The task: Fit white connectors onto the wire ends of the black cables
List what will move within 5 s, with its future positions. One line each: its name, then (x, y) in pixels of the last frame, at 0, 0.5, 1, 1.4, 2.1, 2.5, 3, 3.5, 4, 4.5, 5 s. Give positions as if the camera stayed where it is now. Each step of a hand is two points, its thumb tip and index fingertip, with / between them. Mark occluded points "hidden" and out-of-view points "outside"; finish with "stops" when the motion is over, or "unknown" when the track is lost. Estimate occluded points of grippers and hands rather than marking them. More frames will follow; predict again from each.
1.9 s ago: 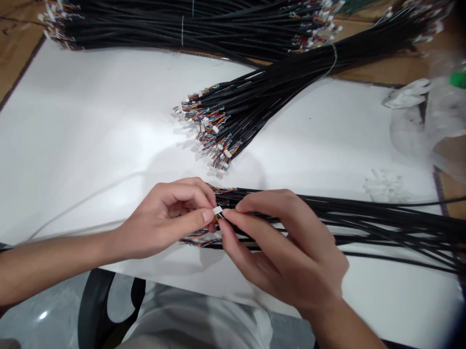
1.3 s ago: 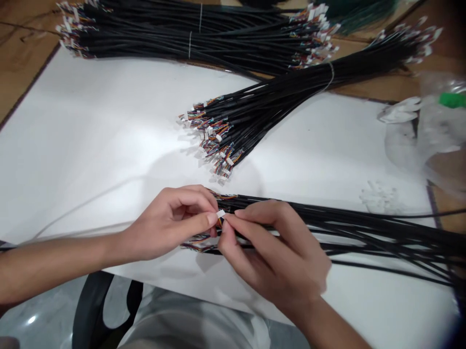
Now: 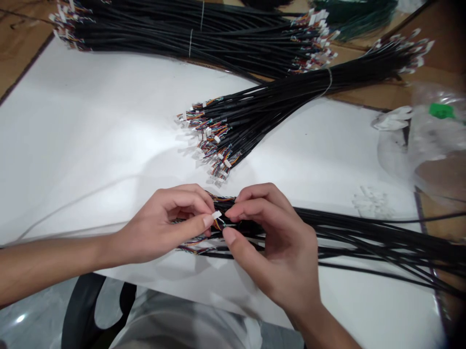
small white connector: (216, 214) (218, 219) (218, 222) (219, 235) (219, 221) (219, 218) (217, 225) (214, 233) (209, 229) stops
black cable with colored wires: (339, 268) (342, 271) (351, 275) (347, 279) (346, 272) (341, 270) (341, 270) (345, 278) (342, 278) (350, 278) (350, 277)
left hand: (216, 218)/(213, 231) (215, 220)/(212, 235) (218, 223)/(213, 237) (219, 236)/(215, 248) (218, 220)/(213, 236) (216, 219)/(216, 235) (217, 231)/(214, 236) (219, 244)/(211, 242) (216, 241)/(212, 233) (212, 232)/(212, 234) (213, 230)/(216, 232)
right hand: (227, 224)/(227, 219) (228, 226)/(227, 234) (236, 233)/(232, 237) (235, 238)/(221, 251) (225, 233)/(229, 234) (225, 229)/(220, 226) (211, 244)/(221, 242) (221, 230)/(218, 245) (219, 227)/(218, 243) (222, 220)/(221, 234) (222, 223)/(221, 235)

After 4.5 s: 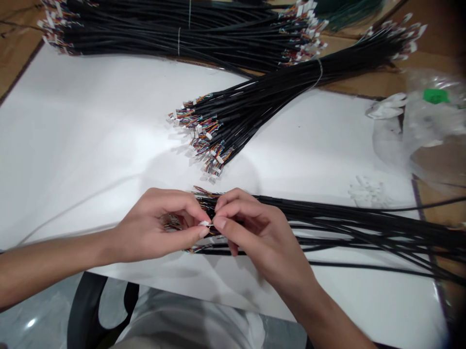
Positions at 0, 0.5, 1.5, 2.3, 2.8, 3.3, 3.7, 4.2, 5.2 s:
small white connector: (205, 224) (205, 223) (206, 211) (206, 213) (210, 221) (209, 220) (208, 217) (207, 217) (204, 217)
black cable with colored wires: (335, 265) (336, 263) (334, 267) (323, 263) (324, 268) (322, 269) (320, 266) (315, 263) (307, 258)
left hand: (205, 228)/(205, 230) (206, 226)/(209, 227) (209, 217)/(216, 215) (212, 214)/(197, 229) (216, 224)/(196, 235) (213, 222)/(198, 234) (216, 223)/(199, 232) (213, 223)/(202, 231) (205, 220)/(198, 229)
right hand: (214, 215)/(213, 229) (214, 218)/(214, 230) (211, 215)/(210, 229) (221, 222)/(215, 234) (212, 224)/(214, 243) (213, 227)/(217, 243) (211, 221)/(213, 239) (213, 221)/(212, 239) (212, 218)/(208, 231)

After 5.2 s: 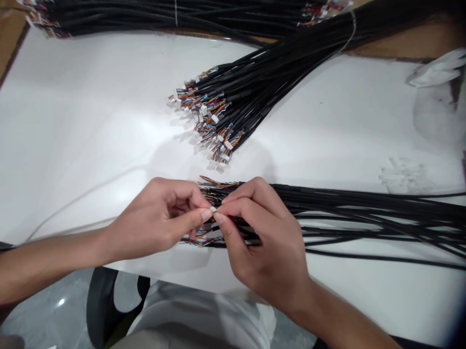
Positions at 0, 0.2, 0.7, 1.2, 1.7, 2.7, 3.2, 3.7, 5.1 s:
black cable with colored wires: (342, 256) (356, 253) (363, 233) (353, 224) (356, 242) (364, 264) (360, 258) (350, 258) (350, 251)
left hand: (213, 212)/(206, 222) (216, 211)/(208, 221) (214, 207)/(210, 220) (217, 205)/(205, 225) (216, 207)/(207, 220) (213, 204)/(207, 217) (215, 208)/(207, 219) (218, 211)/(208, 226) (219, 212)/(217, 226)
right hand: (221, 210)/(218, 224) (223, 209)/(218, 218) (220, 209)/(218, 218) (228, 208)/(220, 211) (224, 209)/(216, 212) (224, 209)/(220, 214) (222, 210)/(218, 215) (219, 212)/(219, 225) (226, 210)/(223, 219)

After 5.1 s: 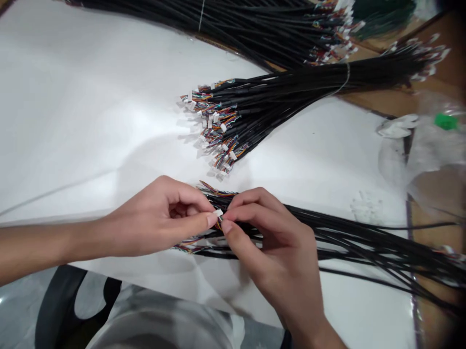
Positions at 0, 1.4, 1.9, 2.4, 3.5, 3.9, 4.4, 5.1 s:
small white connector: (218, 212) (215, 232) (214, 231) (214, 230) (213, 227) (212, 226) (214, 220) (210, 223)
black cable with colored wires: (342, 273) (326, 272) (316, 270) (313, 268) (311, 266) (306, 263) stops
left hand: (217, 220)/(212, 233) (212, 234)/(195, 253) (206, 232)/(190, 254) (210, 236)/(200, 257) (205, 234)/(199, 253) (203, 228)/(194, 251) (210, 222)/(198, 243) (204, 228)/(188, 250)
right hand: (225, 218)/(222, 227) (223, 242)/(224, 258) (215, 241)/(225, 259) (216, 241)/(227, 259) (218, 233)/(221, 257) (214, 233)/(215, 253) (218, 225)/(220, 246) (215, 230)/(211, 246)

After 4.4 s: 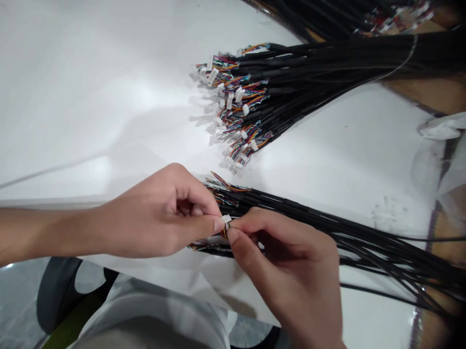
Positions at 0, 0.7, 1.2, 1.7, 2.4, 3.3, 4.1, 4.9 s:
small white connector: (226, 219) (221, 222) (224, 218) (227, 210) (263, 202) (277, 195) (261, 209) (258, 203)
black cable with colored wires: (353, 287) (346, 285) (348, 287) (371, 297) hidden outside outside (441, 320)
left hand: (222, 221)/(206, 243) (213, 226)/(194, 249) (215, 225)/(203, 248) (223, 217)/(219, 237) (271, 211)/(261, 218) (285, 186)/(273, 196) (247, 198)/(280, 207) (246, 194)/(277, 199)
right hand: (230, 225)/(232, 250) (226, 230)/(221, 247) (227, 229)/(223, 240) (234, 224)/(228, 234) (261, 213)/(247, 231) (308, 190)/(274, 192) (277, 197)/(254, 196) (277, 198)/(257, 196)

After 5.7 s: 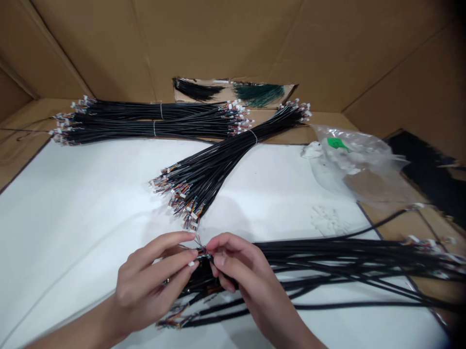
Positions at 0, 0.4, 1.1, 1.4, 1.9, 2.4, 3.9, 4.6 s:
small white connector: (191, 263) (192, 266) (192, 269) (193, 274) (193, 275) (193, 263) stops
black cable with colored wires: (313, 306) (312, 309) (310, 309) (312, 309) (317, 313) (316, 318) (302, 290) (297, 288)
left hand: (187, 258)/(198, 256) (188, 260)/(198, 258) (191, 264)/(201, 265) (193, 270)/(203, 272) (192, 272)/(202, 274) (195, 263)/(202, 265) (196, 257)/(188, 292) (193, 256)/(187, 292)
right hand: (210, 254)/(205, 250) (210, 254)/(206, 251) (207, 251)/(203, 252) (204, 252)/(200, 252) (204, 246)/(205, 262) (203, 251)/(207, 263) (210, 263)/(215, 280) (210, 265)/(205, 265)

